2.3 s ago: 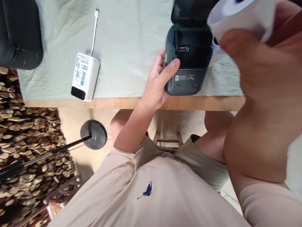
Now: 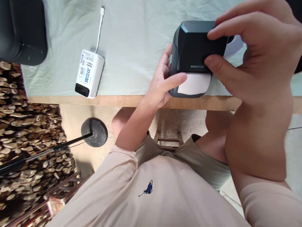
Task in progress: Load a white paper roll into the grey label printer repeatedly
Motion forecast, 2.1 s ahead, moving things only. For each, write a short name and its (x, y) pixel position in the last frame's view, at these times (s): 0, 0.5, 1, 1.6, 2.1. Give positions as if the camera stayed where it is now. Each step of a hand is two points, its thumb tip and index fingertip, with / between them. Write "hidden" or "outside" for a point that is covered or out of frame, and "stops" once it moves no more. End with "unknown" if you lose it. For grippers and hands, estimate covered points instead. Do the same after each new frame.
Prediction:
grey label printer: (194, 58) (197, 63) (193, 62) (196, 65) (193, 64)
white paper roll with small core: (194, 83) (188, 91) (189, 85) (198, 61) (200, 64)
left hand: (181, 71)/(182, 38) (182, 71)/(188, 52) (169, 62)/(173, 70) (180, 59)/(198, 52) (168, 56)/(175, 49)
right hand: (219, 62)/(213, 37) (207, 80)/(212, 31) (221, 67)/(214, 36) unknown

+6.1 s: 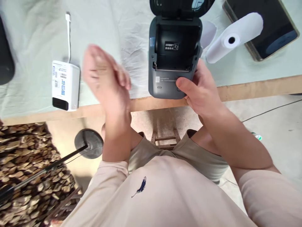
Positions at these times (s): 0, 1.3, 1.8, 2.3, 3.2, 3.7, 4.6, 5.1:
grey label printer: (175, 57) (152, 51) (153, 54) (158, 55) (156, 55) (163, 56) (162, 56) (163, 58)
white paper roll with large core: (207, 37) (201, 32) hidden hidden (155, 51) (165, 63) (165, 80) (164, 87)
left hand: (93, 52)/(109, 59) (152, 68)/(141, 42) (154, 68)/(144, 47) (160, 71)/(144, 42) (143, 60)/(140, 33) (162, 72)/(146, 38) (161, 77)/(144, 38) (145, 64)/(161, 39)
right hand: (180, 79)/(180, 63) (199, 36)/(210, 11) unknown

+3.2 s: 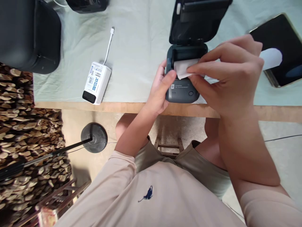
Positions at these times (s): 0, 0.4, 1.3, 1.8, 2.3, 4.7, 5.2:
grey label printer: (186, 71) (191, 72) (191, 72) (192, 74) (191, 73) stops
white paper roll with large core: (186, 67) (191, 77) (189, 92) (187, 97) (188, 94) hidden (263, 51)
left hand: (176, 73)/(175, 52) (188, 84)/(178, 56) (187, 88)/(176, 56) (177, 76)/(191, 58) (169, 72)/(177, 64) (177, 67)/(187, 56) (177, 68)/(185, 54)
right hand: (195, 80)/(188, 72) (234, 56)/(236, 36) (207, 75)/(213, 49) (204, 82)/(213, 47) (204, 77)/(211, 42) unknown

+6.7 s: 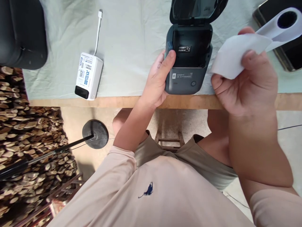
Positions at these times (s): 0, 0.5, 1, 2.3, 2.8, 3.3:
white paper roll with small core: (238, 55) (245, 58) hidden (187, 61) (192, 64) (188, 83)
left hand: (173, 52)/(185, 37) (174, 54)/(178, 43) (175, 59)/(184, 45) (182, 73)/(178, 47) (181, 80)/(176, 42) (165, 63)/(161, 58)
right hand: (249, 53)/(247, 34) (235, 64)/(243, 38) unknown

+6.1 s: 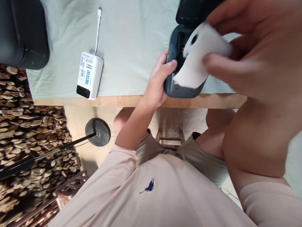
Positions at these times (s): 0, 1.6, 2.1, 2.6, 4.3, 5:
grey label printer: (188, 61) (184, 53) (188, 55) (186, 56) (192, 60) (189, 63)
white paper roll with small core: (205, 49) (222, 41) stops
white paper roll with large core: hidden hidden hidden hidden (194, 68) (179, 93)
left hand: (175, 61)/(184, 45) (167, 52)/(185, 44) (172, 56)/(182, 38) (173, 57)/(178, 46) (184, 78)/(180, 42) (177, 68)/(185, 51)

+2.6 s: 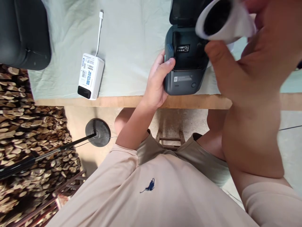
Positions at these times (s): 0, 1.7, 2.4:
grey label printer: (186, 58) (191, 61) (188, 65)
white paper roll with large core: hidden (193, 69) (181, 92)
left hand: (173, 59)/(178, 48) (183, 79)/(180, 44) (177, 69)/(185, 53)

